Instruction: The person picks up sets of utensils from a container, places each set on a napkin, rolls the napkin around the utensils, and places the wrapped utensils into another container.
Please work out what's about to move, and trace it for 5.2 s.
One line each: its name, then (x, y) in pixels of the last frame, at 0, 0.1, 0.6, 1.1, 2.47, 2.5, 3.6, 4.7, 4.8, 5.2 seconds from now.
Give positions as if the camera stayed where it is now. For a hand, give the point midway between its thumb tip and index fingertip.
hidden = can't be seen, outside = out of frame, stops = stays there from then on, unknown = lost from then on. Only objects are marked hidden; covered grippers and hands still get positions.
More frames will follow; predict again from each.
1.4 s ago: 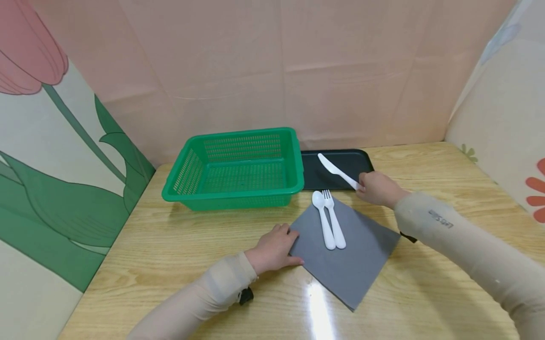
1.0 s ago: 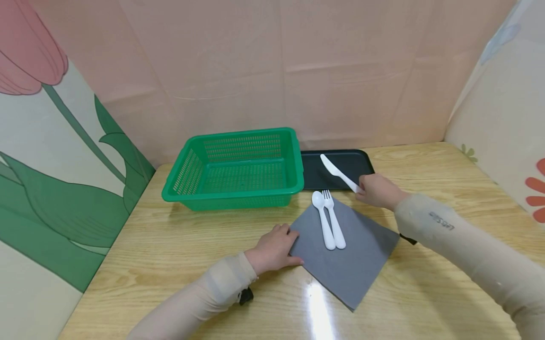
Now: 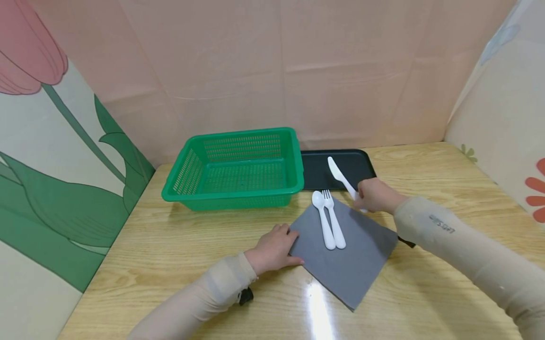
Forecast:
white plastic knife: (345, 181) (345, 182) (346, 184) (347, 188) (347, 200) (347, 200) (347, 207) (347, 212) stops
right hand: (369, 204) (369, 205) (367, 208) (366, 212) (367, 223) (367, 223) (368, 228) (367, 234) stops

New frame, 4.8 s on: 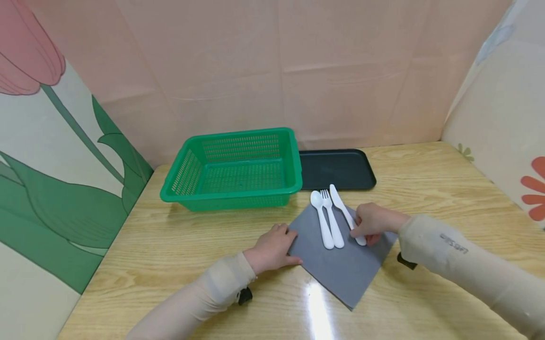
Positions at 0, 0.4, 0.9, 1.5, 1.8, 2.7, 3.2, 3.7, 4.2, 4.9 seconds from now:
right hand: (366, 234) (367, 236) (367, 238) (368, 240) (367, 239) (357, 232) (354, 228) (353, 228) (355, 230) (380, 253)

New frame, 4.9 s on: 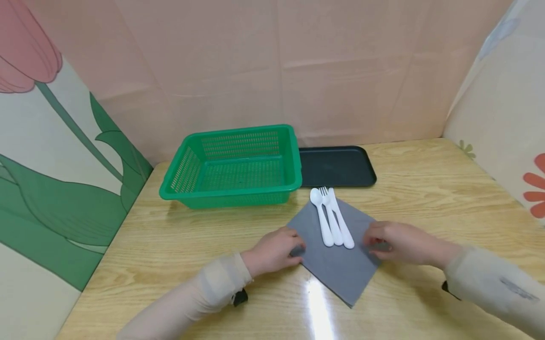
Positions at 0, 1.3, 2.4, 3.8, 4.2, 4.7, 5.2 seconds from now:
gray napkin: (341, 246) (339, 246) (335, 238) stops
left hand: (314, 255) (319, 260) (313, 251) (306, 248) stops
right hand: (380, 252) (378, 257) (379, 253) (377, 243) stops

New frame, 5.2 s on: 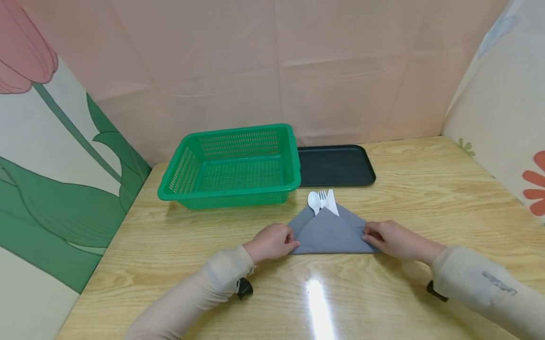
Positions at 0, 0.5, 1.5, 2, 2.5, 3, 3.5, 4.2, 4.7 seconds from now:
left hand: (304, 247) (304, 247) (314, 239) (330, 243) (328, 246) (328, 245) (326, 245) (326, 239) (328, 230)
right hand: (374, 242) (374, 241) (367, 239) (363, 240) (359, 240) stops

